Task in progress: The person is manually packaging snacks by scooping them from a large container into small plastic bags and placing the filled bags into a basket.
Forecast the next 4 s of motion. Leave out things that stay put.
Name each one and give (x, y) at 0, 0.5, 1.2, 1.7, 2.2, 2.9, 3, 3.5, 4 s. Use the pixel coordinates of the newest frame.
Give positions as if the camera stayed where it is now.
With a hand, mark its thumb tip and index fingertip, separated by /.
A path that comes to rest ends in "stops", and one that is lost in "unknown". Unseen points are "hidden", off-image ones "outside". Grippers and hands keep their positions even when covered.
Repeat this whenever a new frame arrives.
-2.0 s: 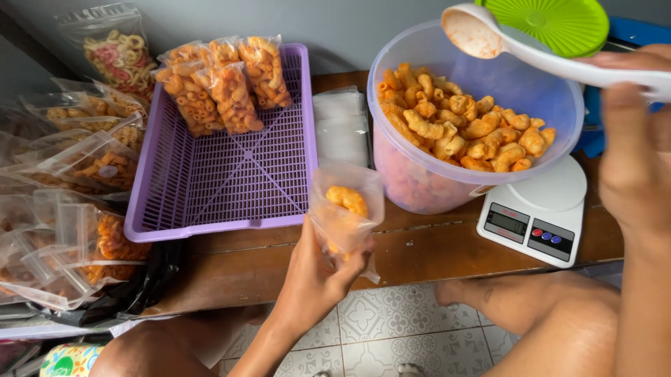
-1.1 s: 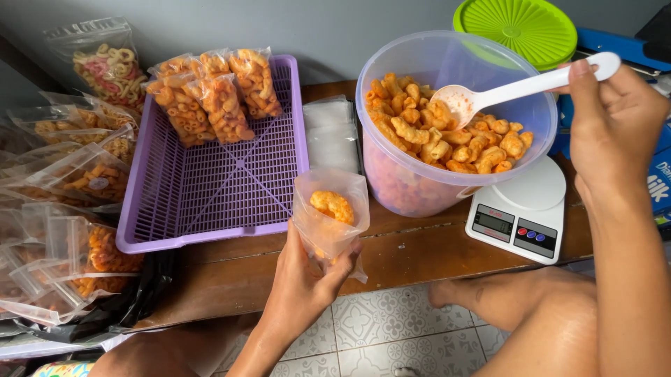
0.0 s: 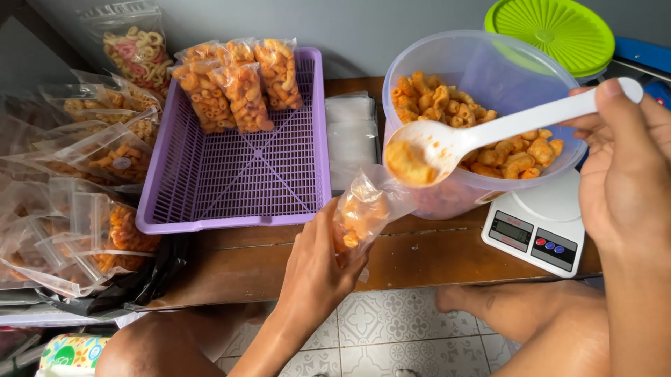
white plastic spoon: (505, 127) (491, 191) (542, 105) (530, 116) stops
small clear plastic snack bag: (366, 212) (362, 213) (376, 232) (379, 262) (387, 262) (397, 273) (399, 271) (401, 262) (403, 272)
left hand: (370, 249)/(339, 201) (373, 248)/(338, 198) (387, 268)/(376, 244) (400, 299)/(390, 277) (387, 299)/(372, 272) (385, 303)/(385, 266) (390, 303)/(384, 268) (383, 305)/(367, 286) (383, 305)/(379, 264)
right hand: (608, 87)/(580, 93) (584, 190)/(551, 178) (596, 109)/(622, 95) (412, 250)/(409, 238) (413, 277)/(427, 232) (404, 299)/(401, 255) (400, 294)/(417, 248) (438, 237)/(440, 200) (414, 280)/(392, 222)

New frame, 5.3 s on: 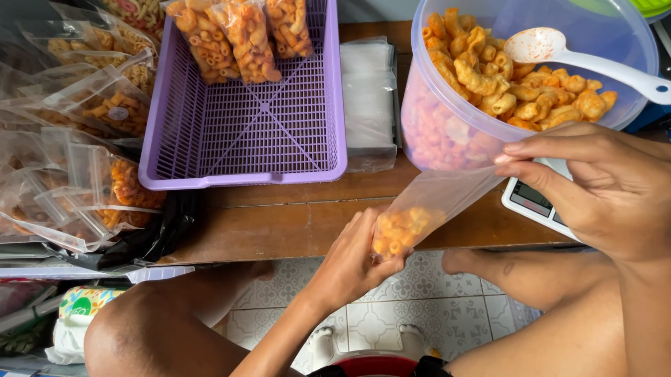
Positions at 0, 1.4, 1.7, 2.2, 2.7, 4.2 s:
right hand: (498, 158)/(519, 150) (515, 157)/(530, 126) (491, 175)/(491, 171) (502, 181)/(513, 140) (508, 193)/(513, 140) (470, 253)/(471, 179)

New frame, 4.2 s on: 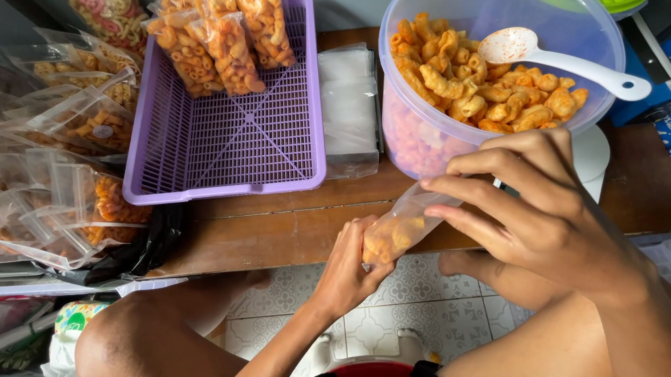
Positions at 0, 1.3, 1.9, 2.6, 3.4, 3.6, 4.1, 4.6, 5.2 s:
white plastic spoon: (560, 61) (556, 61) (514, 48) (518, 40) (530, 22) (542, 8) (494, 41) (499, 70) (505, 100)
small clear plastic snack bag: (404, 225) (393, 210) (389, 212) (351, 175) (352, 171) (355, 175) (364, 174) (350, 175) (345, 168)
left hand: (393, 262)/(380, 224) (379, 239)/(358, 186) (377, 238)/(366, 192) (381, 229)/(360, 211) (382, 234)/(368, 197) (377, 238)/(362, 194) (376, 232)/(346, 184) (361, 220)/(312, 179) (352, 216)/(306, 177)
right hand: (430, 259)/(431, 184) (572, 83)/(602, 57) (544, 71)/(548, 55) (566, 26)/(557, 33) outside/(598, 20) outside/(623, 13) (620, 2)/(587, 27) (629, 23)/(599, 47) (643, 70)/(599, 77)

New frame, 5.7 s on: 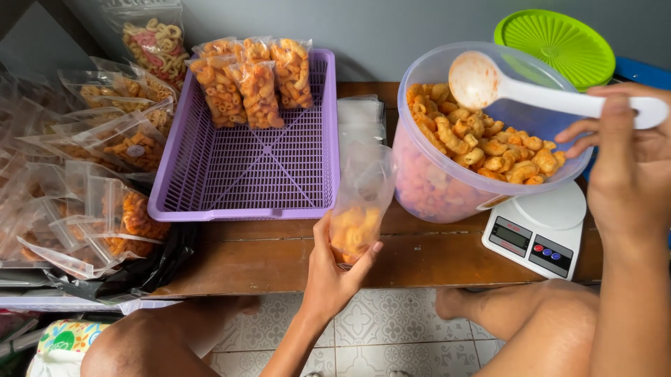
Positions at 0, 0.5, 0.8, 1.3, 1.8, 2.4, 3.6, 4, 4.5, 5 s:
white plastic spoon: (547, 98) (544, 118) (546, 114) (545, 108) (532, 112) (535, 116) (511, 120) (493, 154) (492, 170) (540, 110)
small clear plastic snack bag: (361, 207) (330, 204) (337, 202) (335, 202) (342, 203) (347, 203) (375, 202) (367, 200) (365, 202) (355, 207)
left hand: (377, 250)/(339, 210) (366, 246)/(339, 218) (373, 249)/(350, 226) (371, 247)/(347, 222) (374, 248)/(351, 224) (376, 247)/(355, 226) (368, 252)/(335, 215) (361, 247)/(330, 212) (362, 246)/(325, 210) (377, 249)/(344, 217)
right hand: (619, 94)/(607, 96) (628, 90)/(603, 106) (633, 84)/(615, 99) (642, 86)/(607, 99) (610, 88)/(590, 105) (613, 88)/(596, 108) (611, 94)/(580, 116) (582, 129)/(555, 143) (586, 156)/(558, 160) (583, 103)/(573, 104)

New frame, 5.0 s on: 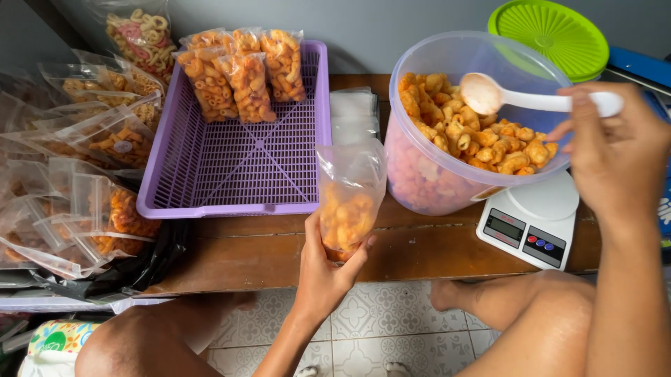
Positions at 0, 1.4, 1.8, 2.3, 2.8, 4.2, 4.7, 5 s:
white plastic spoon: (535, 101) (530, 100) (508, 104) (540, 86) (491, 153) (515, 110) (504, 125) (504, 125)
small clear plastic snack bag: (349, 201) (355, 202) (360, 202) (367, 203) (368, 199) (363, 211) (446, 229) (537, 236)
left hand: (372, 243)/(338, 211) (374, 246)/(342, 207) (377, 247)/(348, 208) (377, 246)/(350, 209) (370, 245)/(339, 208) (383, 258)/(359, 214) (447, 275)/(426, 223) (538, 285)/(517, 224)
right hand: (578, 92)/(568, 94) (614, 78)/(587, 99) (580, 83)/(557, 104) (639, 74)/(608, 92) (596, 130)/(568, 136) (566, 100)/(574, 82) (500, 234)/(482, 216) (610, 243)/(590, 243)

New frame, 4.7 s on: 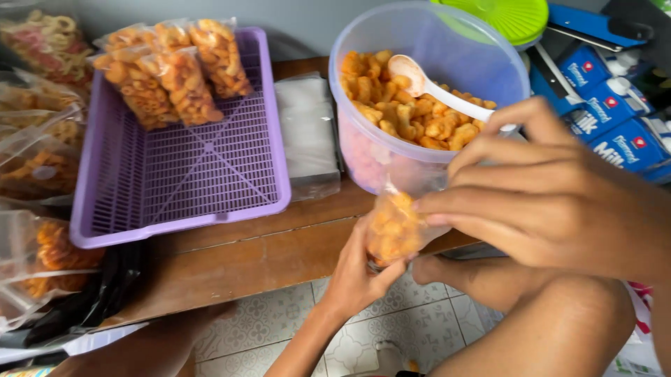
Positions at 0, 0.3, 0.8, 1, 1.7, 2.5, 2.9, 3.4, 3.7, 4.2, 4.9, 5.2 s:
small clear plastic snack bag: (402, 215) (490, 208) outside (643, 160) (630, 227) (651, 210) (586, 181) (538, 159) (535, 169) (535, 169) (537, 171) (533, 163)
left hand: (409, 259)/(384, 209) (496, 256)/(473, 198) (491, 236)/(516, 224) (472, 242)/(510, 228) (504, 254)/(498, 205) (502, 247)/(503, 226) (506, 259)/(485, 259) (504, 253)/(487, 255) (500, 253)/(486, 252) (495, 253)/(483, 252) stops
right hand: (441, 220)/(422, 204) (552, 212)/(535, 213) outside outside outside/(663, 182) outside unknown

